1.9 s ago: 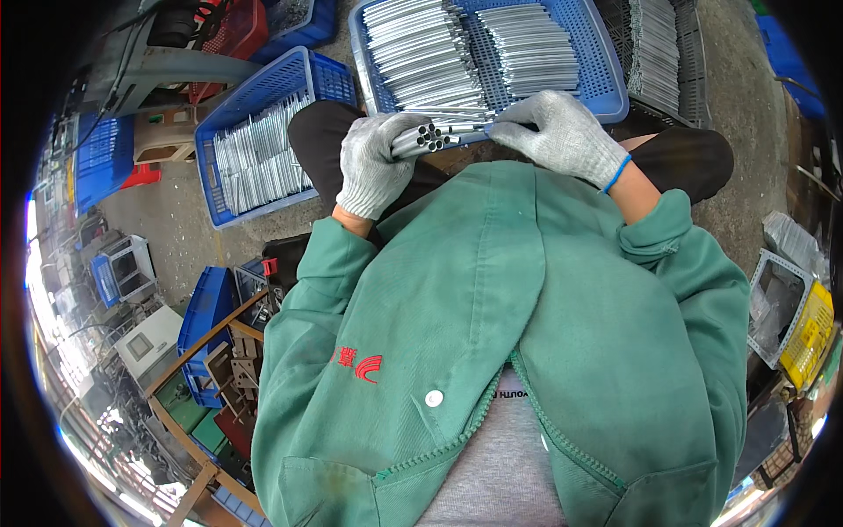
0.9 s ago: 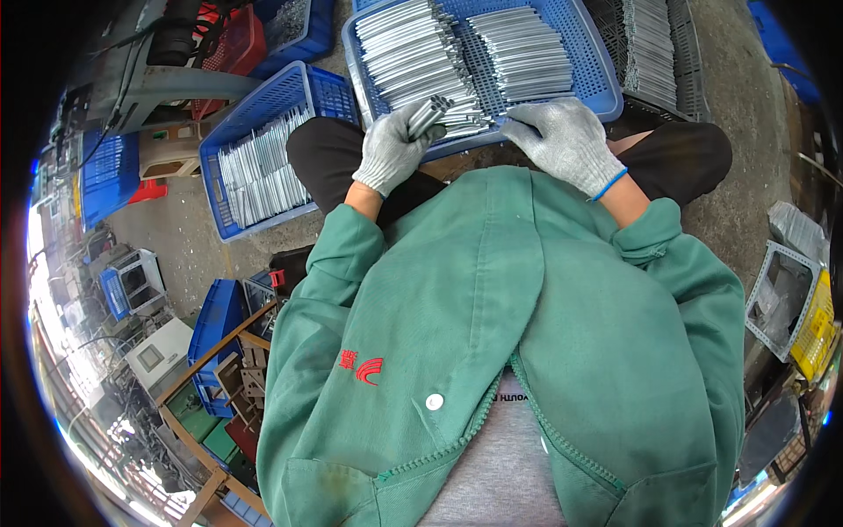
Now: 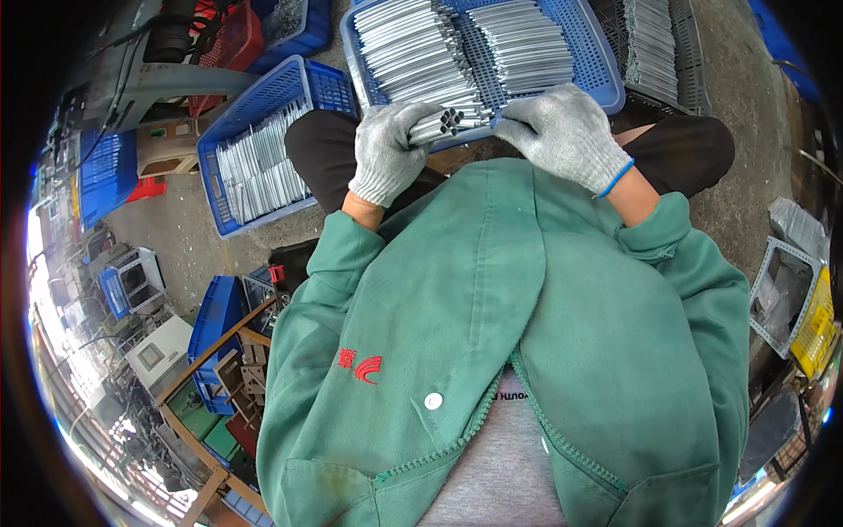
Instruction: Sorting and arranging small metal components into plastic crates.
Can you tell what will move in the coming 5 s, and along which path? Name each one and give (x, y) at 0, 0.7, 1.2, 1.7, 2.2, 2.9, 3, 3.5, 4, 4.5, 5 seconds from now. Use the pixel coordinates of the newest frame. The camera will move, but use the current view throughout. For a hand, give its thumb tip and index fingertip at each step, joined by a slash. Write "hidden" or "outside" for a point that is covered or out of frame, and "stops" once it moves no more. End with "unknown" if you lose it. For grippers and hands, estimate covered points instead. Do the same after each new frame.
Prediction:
bundle of small silver metal tubes: (433, 126) (433, 131) (429, 122) (445, 105) (430, 113) (438, 120) (442, 121) (441, 122) (438, 125) (446, 103) (439, 110)
left hand: (431, 135)/(437, 111) (425, 138)/(437, 114) (427, 132)/(432, 113) (434, 120)/(433, 106) (439, 131)/(443, 116) (437, 132)/(441, 118) (437, 130)/(440, 116) (436, 134)/(439, 123) (436, 135)/(440, 121) (437, 119)/(435, 109) (442, 124)/(442, 107)

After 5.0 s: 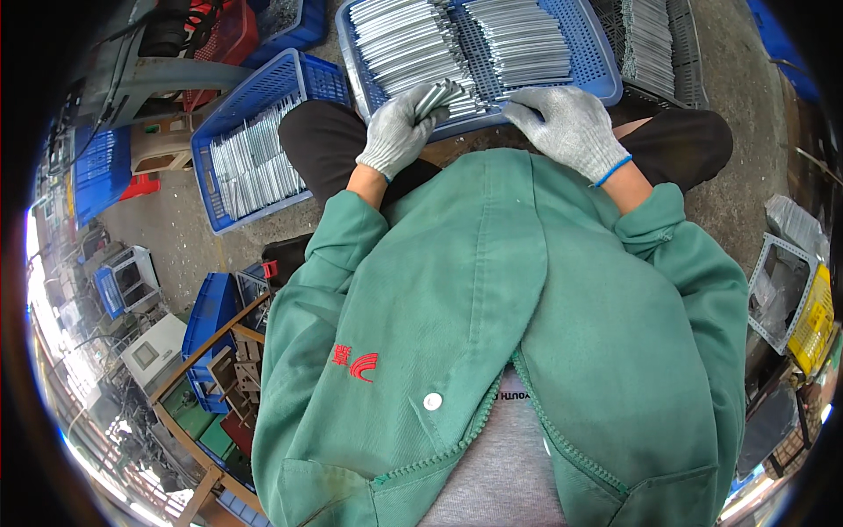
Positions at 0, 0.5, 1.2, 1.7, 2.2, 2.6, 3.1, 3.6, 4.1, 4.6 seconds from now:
bundle of small silver metal tubes: (435, 100) (430, 119) (440, 132) (440, 134) (439, 127) (446, 105) (434, 103) (439, 110) stops
left hand: (437, 114)/(437, 98) (431, 129)/(446, 114) (448, 134)/(458, 113) (447, 135)/(457, 115) (438, 127)/(454, 109) (431, 113)/(441, 98) (443, 119)/(452, 106) (449, 126)/(460, 115) (441, 128)/(455, 116) (440, 127)/(452, 115)

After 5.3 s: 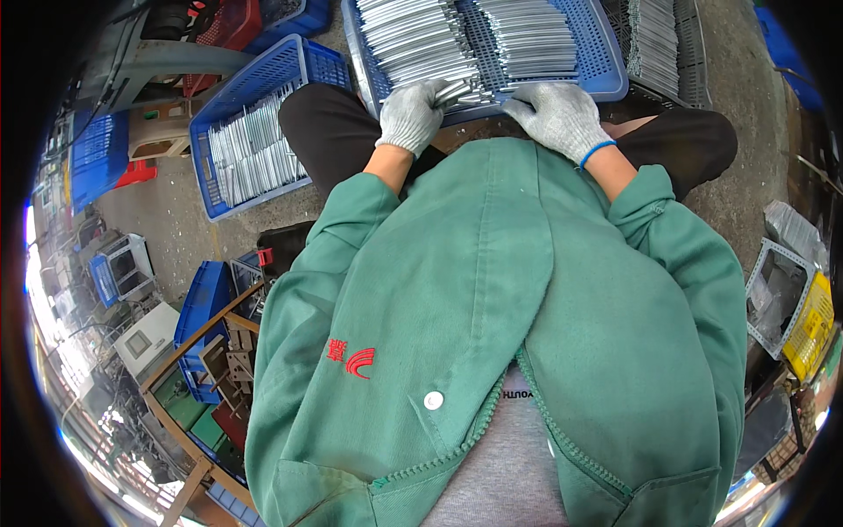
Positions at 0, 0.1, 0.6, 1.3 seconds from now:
bundle of small silver metal tubes: (450, 91) (451, 90) (442, 100) (449, 111)
left hand: (441, 104)/(445, 91) (438, 102)/(441, 88) (436, 112)/(450, 95) (444, 116)/(465, 97)

